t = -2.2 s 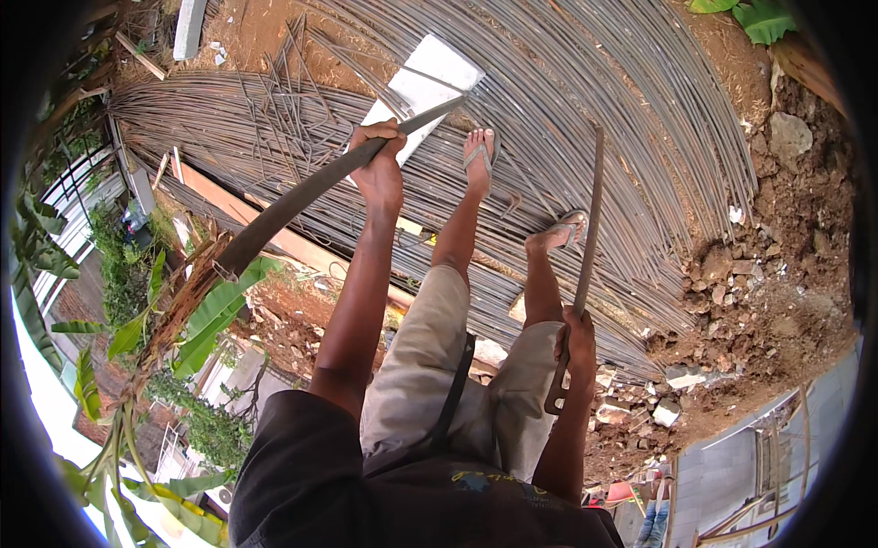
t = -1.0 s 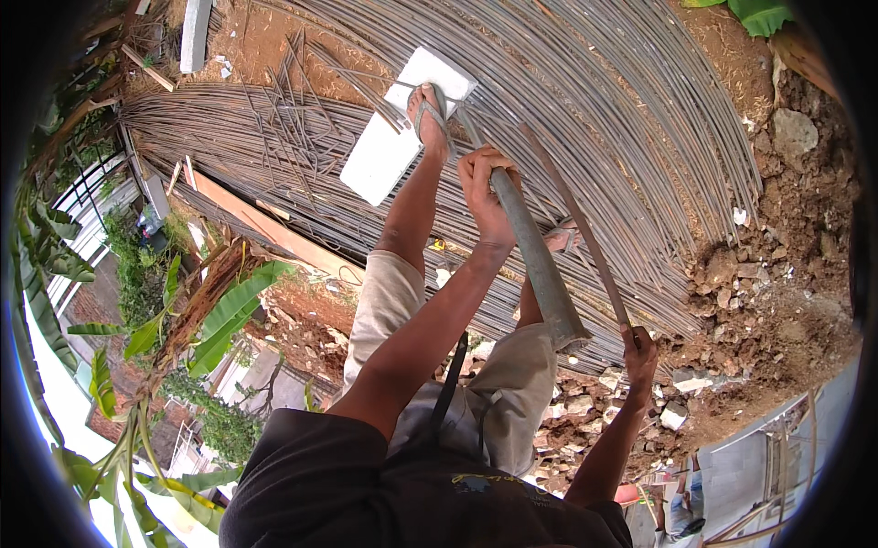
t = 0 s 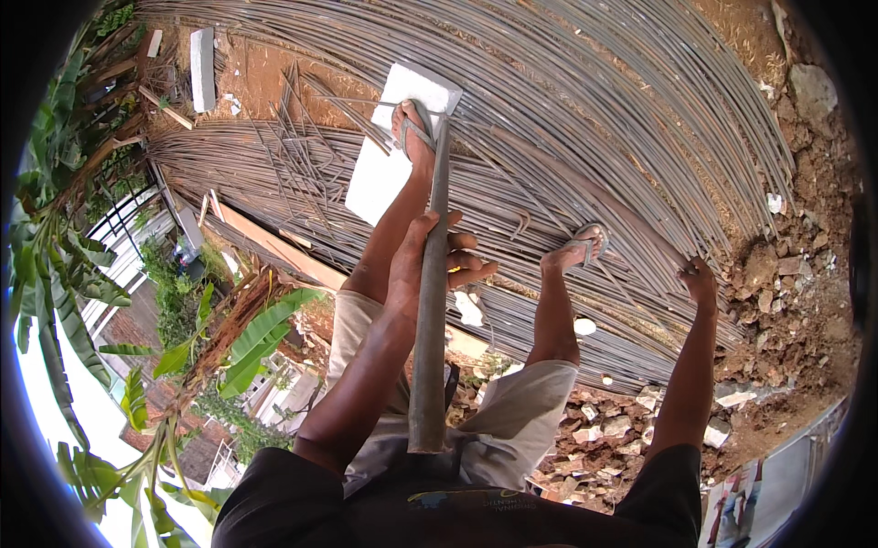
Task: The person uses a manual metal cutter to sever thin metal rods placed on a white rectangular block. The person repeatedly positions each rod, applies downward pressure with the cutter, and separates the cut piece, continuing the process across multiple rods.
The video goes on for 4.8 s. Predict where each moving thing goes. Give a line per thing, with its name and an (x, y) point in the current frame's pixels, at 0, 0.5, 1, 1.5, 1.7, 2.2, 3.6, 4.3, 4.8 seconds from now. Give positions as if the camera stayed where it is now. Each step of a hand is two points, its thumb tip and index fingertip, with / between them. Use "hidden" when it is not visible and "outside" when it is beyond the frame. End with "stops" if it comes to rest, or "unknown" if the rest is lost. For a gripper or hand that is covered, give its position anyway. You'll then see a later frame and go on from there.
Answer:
grey pipe-handled rebar tool: (435, 253) (425, 250) (389, 245) (417, 250) (416, 248) (416, 250) (438, 241) (427, 301) (426, 298)
rusty steel bending bar: (617, 208) (584, 177) (573, 186) (573, 182) (575, 176) (570, 182) (548, 247) (550, 282) (517, 274)
left hand: (434, 217)/(460, 213) (419, 236)/(456, 245) (393, 244)/(417, 251) (417, 251)/(437, 262) (419, 250)/(442, 260) (421, 257)/(431, 270) (461, 223)/(460, 237) (458, 330)/(455, 350) (465, 363)/(456, 362)
right hand: (679, 275)/(690, 266) (656, 230)/(670, 233) (644, 240)/(659, 244) (643, 235)/(659, 239) (646, 230)/(662, 234) (644, 229)/(656, 243) (592, 376)/(616, 352) (616, 392)/(599, 383) (584, 426)/(578, 415)

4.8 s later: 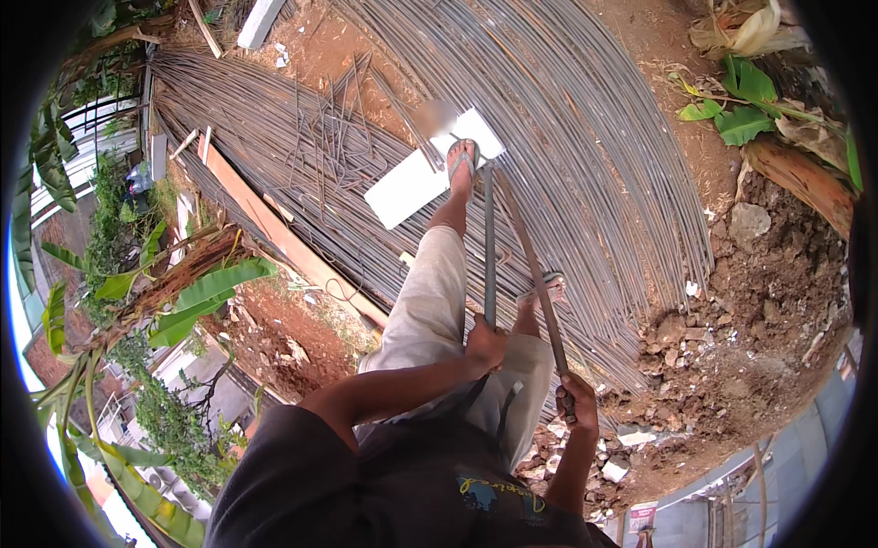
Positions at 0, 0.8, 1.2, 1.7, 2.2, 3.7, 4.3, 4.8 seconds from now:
grey pipe-handled rebar tool: (490, 281) (521, 278) (521, 256) (519, 266) (515, 266) (535, 268) (517, 246) (515, 269)
rusty steel bending bar: (538, 281) (536, 271) (490, 231) (473, 282) (461, 310) (366, 185) (328, 147) (345, 158)
left hand: (509, 325)/(497, 326) (541, 315)/(520, 308) (557, 314)/(540, 312) (542, 296)/(528, 295) (554, 308)/(547, 303) (562, 284)/(555, 283) (551, 285)/(544, 285) (539, 302)/(540, 311)
right hand: (568, 378)/(560, 375) (578, 368)/(576, 372) (531, 319)/(534, 333) (508, 365)/(509, 337) (484, 365)/(487, 354) (329, 165)/(363, 186) (296, 122)/(323, 142) (291, 122)/(310, 134)

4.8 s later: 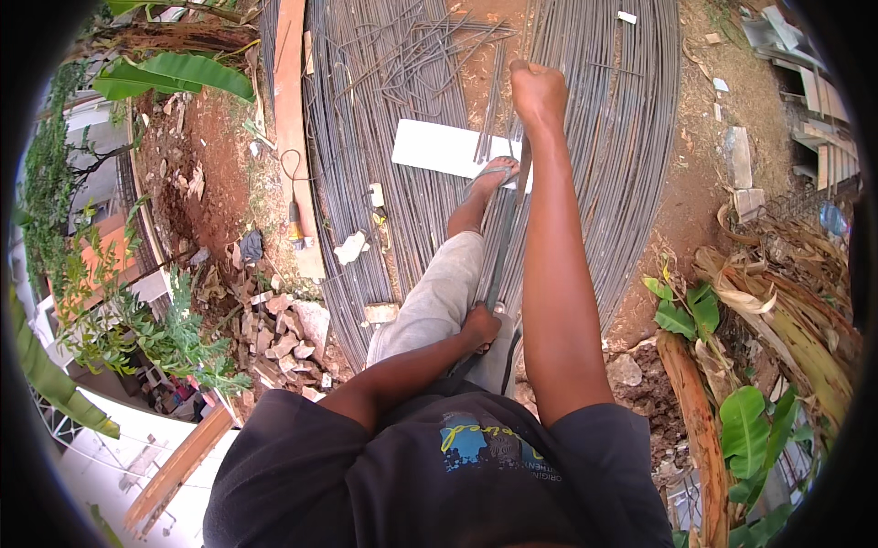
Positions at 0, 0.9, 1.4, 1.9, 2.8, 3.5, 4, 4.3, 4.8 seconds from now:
grey pipe-handled rebar tool: (494, 285) (498, 272) (481, 277) (491, 333) (491, 314) (492, 300) (483, 299) (480, 298) (476, 304)
rusty steel bending bar: (525, 148) (521, 170) (586, 224) (547, 351) (506, 301) (512, 298) (504, 299) stops
short thin steel rod: (509, 142) (508, 138) (504, 146) (504, 146) (504, 146) (504, 146) (471, 130) (401, 66) hidden
left hand: (495, 319)/(489, 325) (506, 302)/(509, 312) (498, 280)/(495, 287) (509, 317)/(504, 322) (472, 365)/(466, 361) (514, 192)/(489, 180) (470, 161)/(474, 161) (403, 98)/(390, 93) (484, 145)/(471, 133)
right hand: (519, 77)/(522, 102) (549, 99)/(549, 115) (707, 274)/(692, 319) (555, 362)/(557, 378) (480, 338)/(466, 336) (463, 353)/(457, 354) (447, 350)/(444, 351) (444, 348)/(439, 349) (438, 353)/(433, 355)

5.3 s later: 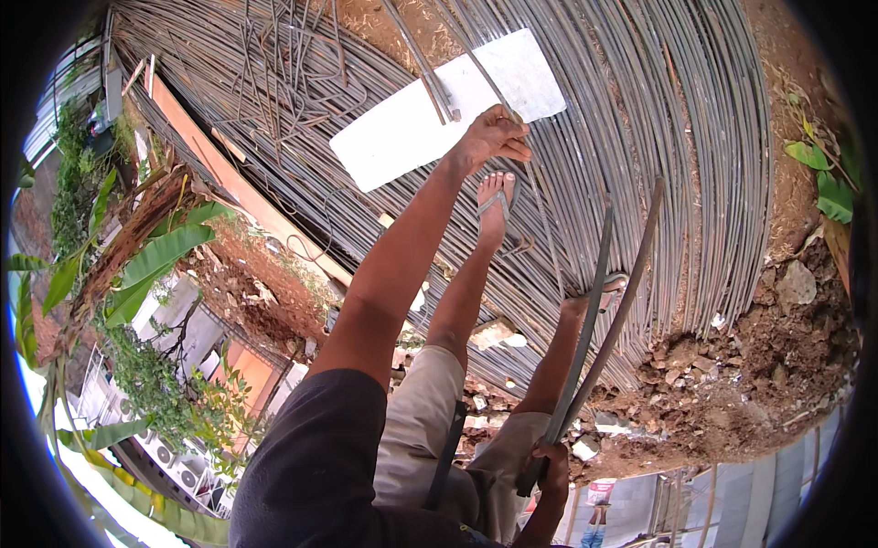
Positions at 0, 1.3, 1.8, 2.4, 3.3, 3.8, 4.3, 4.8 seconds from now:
grey pipe-handled rebar tool: (583, 342) (535, 408) (389, 364) (463, 346) (506, 358) (546, 390) (576, 404) (568, 412)
rusty steel bending bar: (613, 332) (618, 376) (594, 368) (608, 373) (593, 363) (564, 367) (563, 361) (564, 303)
short thin steel rod: (476, 62) (496, 48) stops
left hand: (528, 127)/(516, 125) (560, 412)/(559, 413) (456, 366)/(432, 359) (527, 337)/(505, 343) (565, 352)/(541, 348) (583, 375)/(577, 379) (588, 397)/(586, 401) (591, 396)/(581, 403)
right hand: (540, 450)/(539, 450) (589, 434)/(567, 431) (569, 406)/(552, 409) (580, 410)/(569, 413) (562, 441)/(553, 448) (552, 454)/(550, 460) (556, 438)/(556, 444) (573, 385)/(581, 384)

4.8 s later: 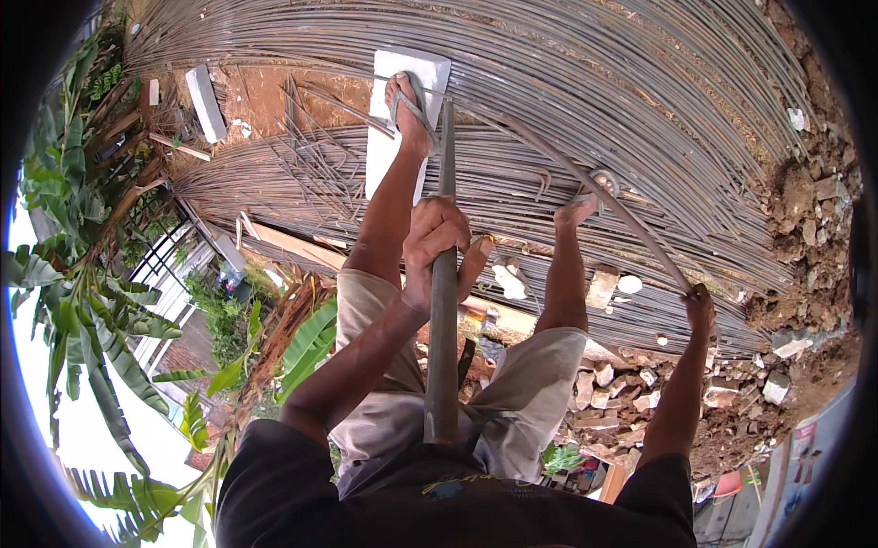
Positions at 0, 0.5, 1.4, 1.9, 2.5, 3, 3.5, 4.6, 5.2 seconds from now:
grey pipe-handled rebar tool: (444, 260) (442, 241) (436, 249) (433, 244) (461, 244) (453, 260) (454, 254) (485, 216) (512, 224)
rusty steel bending bar: (620, 212) (601, 181) (592, 174) (585, 175) (556, 219) (585, 226) (589, 242) (570, 207) (519, 218)
left hand: (486, 240)/(466, 249) (463, 276)/(457, 220) (445, 283)/(459, 294) (452, 309)/(440, 327) (493, 295)/(487, 301) (482, 266)/(483, 283) (476, 264)/(482, 275) (527, 237)/(524, 238) (559, 265)/(547, 275)
right hand: (682, 299)/(692, 294) (683, 252)/(689, 245) (656, 225)/(672, 230) (659, 248)/(680, 258) (608, 338)/(634, 352) (660, 338)/(658, 335) (672, 357)/(660, 363) (691, 389)/(667, 392) (606, 456)/(587, 454)

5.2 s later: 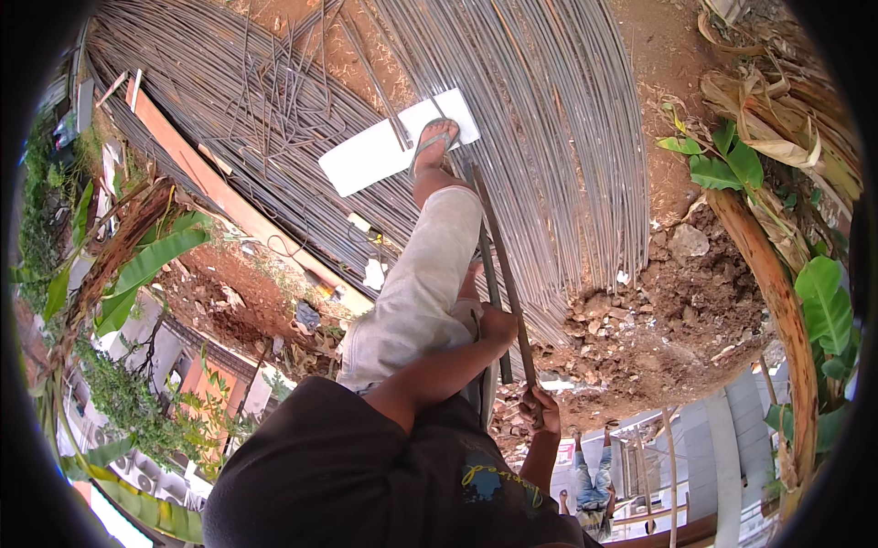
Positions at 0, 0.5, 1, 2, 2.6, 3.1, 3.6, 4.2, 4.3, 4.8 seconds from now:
grey pipe-handled rebar tool: (491, 281) (508, 266) (518, 264) (501, 285) (468, 311) (487, 279) (495, 269) (534, 257) (544, 253) (489, 182)
rusty steel bending bar: (510, 288) (527, 263) (543, 274) (505, 374) (496, 375) (499, 373) (494, 342) (427, 308) (434, 313) (412, 332)
left hand: (515, 312)/(501, 312) (525, 292)/(522, 311) (534, 284)/(529, 289) (513, 284)/(529, 298) (461, 279)/(466, 280) (502, 279)/(511, 289) (502, 278)/(518, 298) (547, 283)/(545, 292) (553, 280)/(553, 290) (564, 254)/(570, 267)
right hand: (540, 388)/(528, 389) (576, 382)/(560, 386) (584, 365)/(575, 358) (500, 416)/(516, 419) (512, 402)/(513, 415) (513, 401)/(515, 414) (515, 392)/(513, 410) (421, 376)/(440, 391) (426, 355)/(447, 377) (411, 322)/(430, 360)

